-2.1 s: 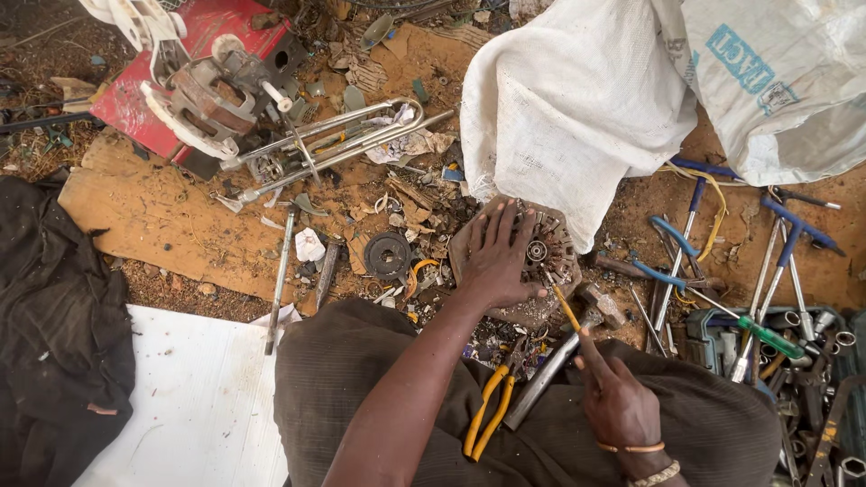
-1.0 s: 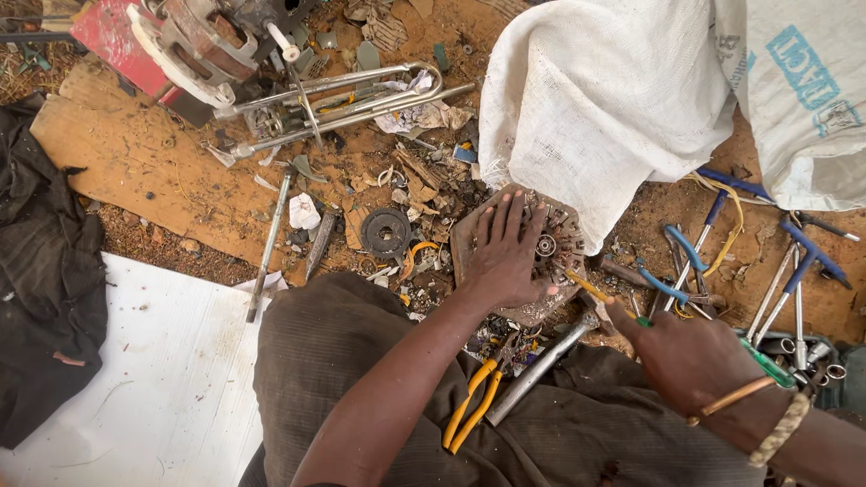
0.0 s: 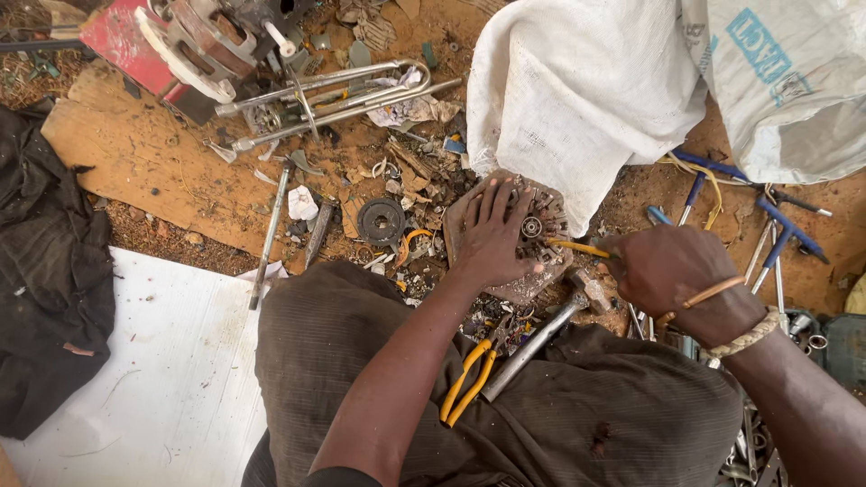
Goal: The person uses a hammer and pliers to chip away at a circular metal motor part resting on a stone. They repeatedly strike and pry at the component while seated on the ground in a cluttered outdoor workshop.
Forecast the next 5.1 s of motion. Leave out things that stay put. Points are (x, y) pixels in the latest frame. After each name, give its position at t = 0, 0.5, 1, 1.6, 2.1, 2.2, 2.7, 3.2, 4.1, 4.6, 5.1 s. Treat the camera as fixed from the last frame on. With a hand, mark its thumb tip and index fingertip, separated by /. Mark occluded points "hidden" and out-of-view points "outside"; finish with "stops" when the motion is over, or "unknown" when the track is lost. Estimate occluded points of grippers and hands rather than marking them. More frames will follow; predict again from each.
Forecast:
screwdriver with yellow shaft and green handle: (593, 250) (563, 326) (564, 307) (563, 306) (579, 243) (595, 264) (571, 300) (577, 264) (560, 249) (592, 281) (588, 271)
left hand: (542, 267)/(525, 186) (528, 287)/(536, 194) (531, 288)/(535, 196) (530, 285)/(536, 195) (541, 271)/(529, 186) (543, 270)/(529, 186) (537, 273)/(522, 189) (541, 268)/(516, 183) stops
right hand: (629, 272)/(614, 264) (571, 371)/(579, 341) (575, 347)/(574, 315) (576, 345)/(574, 311) (603, 242)/(610, 249) (620, 279)/(609, 269) (587, 323)/(590, 311) (595, 297)/(609, 307) (586, 279)/(594, 276) (615, 309)/(617, 301) (600, 298)/(612, 300)

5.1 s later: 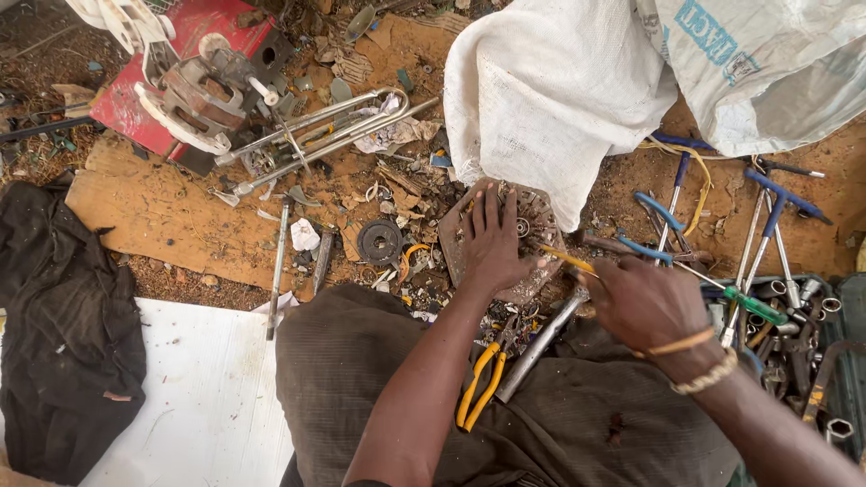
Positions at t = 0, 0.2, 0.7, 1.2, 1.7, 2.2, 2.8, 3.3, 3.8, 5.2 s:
screwdriver with yellow shaft and green handle: (585, 265) (582, 283) (574, 247) (564, 308) (566, 310) (545, 312) (563, 302) (566, 301) (554, 290) (573, 292)
blue-handled cutting pliers: (663, 239) (663, 239) (663, 239) (663, 239) (663, 239) (663, 239) (663, 239) (663, 239) (663, 239) (585, 333)
left hand: (543, 264)/(508, 190) (544, 267)/(508, 193) (545, 264)/(507, 188) (525, 274)/(509, 188) (519, 281)/(508, 193) (523, 281)/(512, 192) (525, 277)/(516, 193) (524, 276)/(515, 192) (524, 281)/(511, 194) (588, 307)/(601, 323)
right hand: (599, 290)/(612, 291) (596, 299)/(603, 282) (589, 260)/(616, 267) (569, 333)/(578, 324) (575, 333)/(578, 314) (548, 334)/(556, 319) (576, 329)/(579, 316) (575, 320)/(574, 299) (556, 300)/(565, 304) (621, 419)/(627, 365)

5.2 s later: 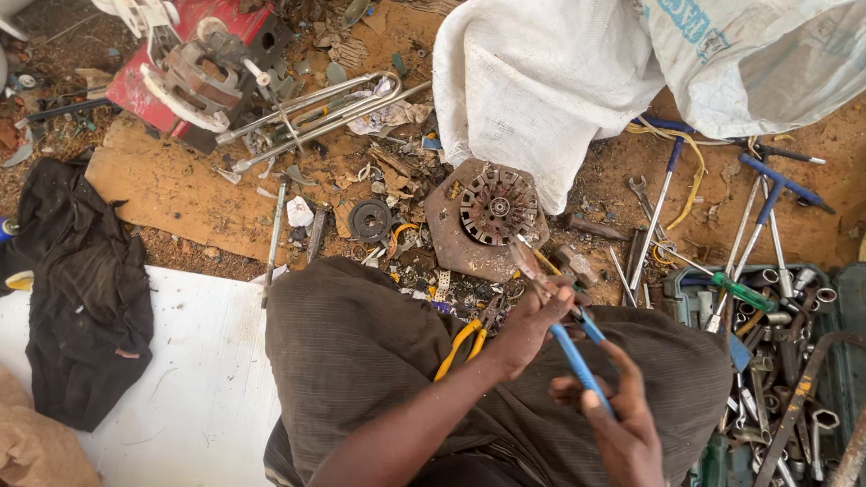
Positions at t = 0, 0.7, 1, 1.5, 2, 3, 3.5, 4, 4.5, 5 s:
blue-handled cutting pliers: (558, 311) (563, 302) (550, 299) (575, 291) (553, 302) (565, 303) (560, 291) (571, 291) (550, 327) (543, 315)
left hand: (563, 286)/(579, 304) (502, 218)/(495, 226) (493, 196)/(481, 166) (496, 203)/(488, 173) (497, 204)/(490, 175) (497, 204)/(491, 175) (499, 203)/(493, 176) (501, 206)/(496, 179) (487, 207)/(477, 186) (498, 199)/(495, 184)
right hand: (587, 394)/(600, 345) (557, 353)/(555, 322) (551, 341)/(547, 322) (584, 306)/(575, 326) (553, 337)/(545, 348) (562, 336)/(573, 329) (565, 308)/(551, 338) (578, 322)/(598, 292) (559, 358)/(535, 358) (552, 336)/(529, 348)

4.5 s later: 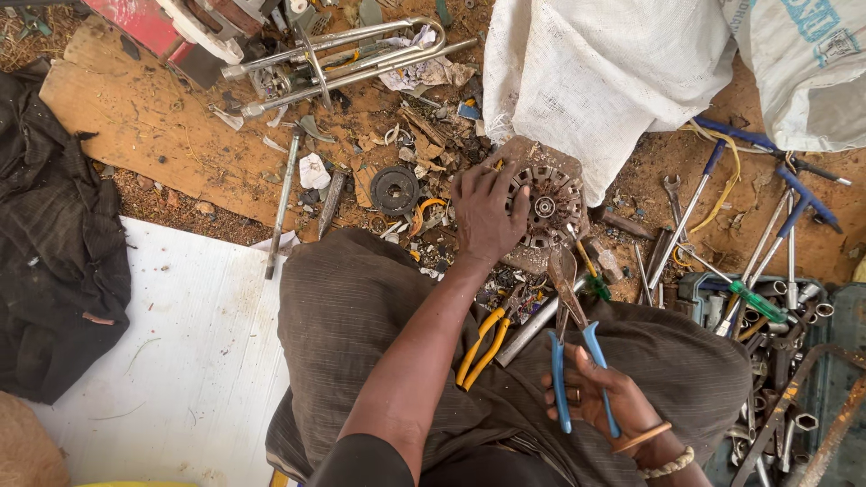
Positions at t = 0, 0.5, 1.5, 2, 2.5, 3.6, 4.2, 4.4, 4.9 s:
screwdriver with yellow shaft and green handle: (589, 262) (589, 262) (589, 262) (589, 262) (589, 262) (557, 274) (579, 264) (580, 264) (627, 272)
blue-handled cutting pliers: (571, 319) (567, 307) (612, 350) (569, 334) (536, 319) (518, 320) (518, 320) (518, 320) (512, 318)
left hand: (526, 189)/(515, 164) (538, 182)/(533, 165) (542, 240)/(525, 224) (540, 214)/(525, 219) (542, 190)/(537, 154) (532, 191)/(532, 164) (525, 193)/(530, 160) stops
right hand: (584, 352)/(552, 348) (583, 331)/(549, 338) (607, 380)/(582, 362) (576, 363)/(547, 361) (552, 346)/(516, 341) (573, 322)/(564, 279) (598, 281)/(590, 261) (592, 271)/(591, 253) (508, 342)/(527, 337)

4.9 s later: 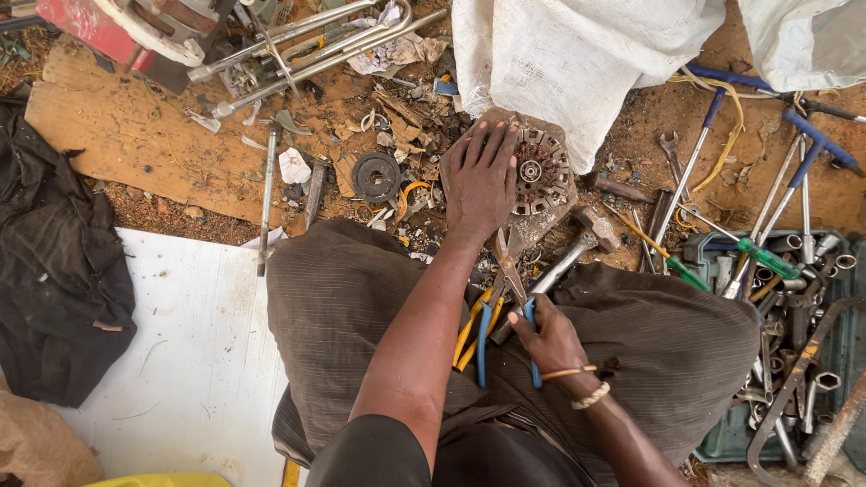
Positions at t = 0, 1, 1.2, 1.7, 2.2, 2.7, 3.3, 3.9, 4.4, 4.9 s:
blue-handled cutting pliers: (510, 295) (608, 265) (601, 253) (607, 256) (615, 257) (616, 253) (616, 260) (614, 256) (595, 294) (558, 283)
round slotted metal motor stator: (529, 170) (537, 174) (538, 174) (542, 176) (543, 176) (546, 178) (547, 177) (546, 178) (540, 178) (530, 181)
left hand: (513, 160)/(513, 125) (519, 163)/(518, 128) (520, 164)/(520, 131) (525, 168)/(526, 129) (527, 170)/(528, 131) (532, 174)/(531, 132) (531, 178)/(534, 135) (530, 176)/(531, 135) (522, 169)/(522, 138) (516, 162)/(511, 137)
right hand: (507, 319)/(528, 313) (618, 278)/(626, 273) (607, 258)/(616, 260) (611, 270)/(622, 266) (625, 270)/(622, 282) (617, 265)/(623, 296) (613, 286)/(628, 306) (603, 272)/(612, 292) (591, 316)/(592, 328) (571, 293)/(537, 308)

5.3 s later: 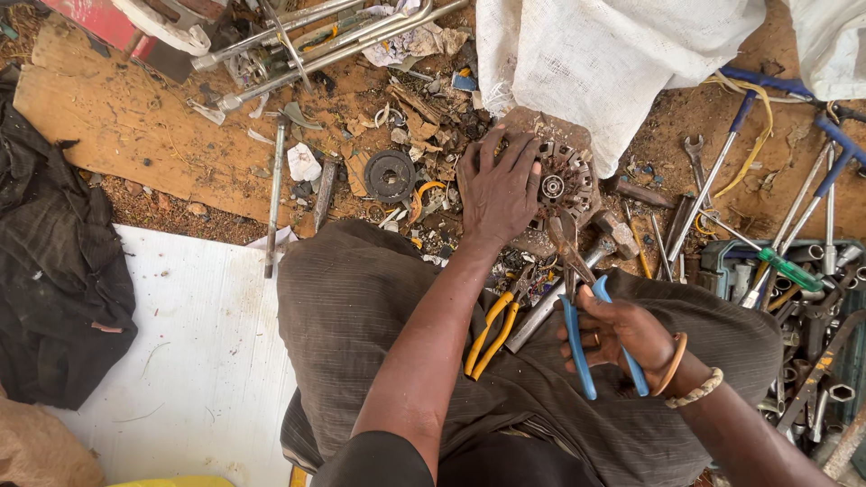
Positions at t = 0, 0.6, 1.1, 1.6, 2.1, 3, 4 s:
blue-handled cutting pliers: (579, 279) (580, 294) (593, 282) (607, 282) (605, 286) (620, 283) (621, 257)
left hand: (537, 166)/(534, 138) (539, 165)/(538, 143) (532, 170)/(522, 150) (533, 177)/(525, 162) (533, 180)/(525, 165) (536, 182)/(527, 165) (522, 160)/(511, 146)
right hand: (586, 286)/(563, 316) (566, 312)/(567, 323) (584, 296)/(584, 308) (596, 294)/(608, 320) (599, 299)/(599, 318) (614, 299)/(615, 320) (655, 304)/(645, 259)

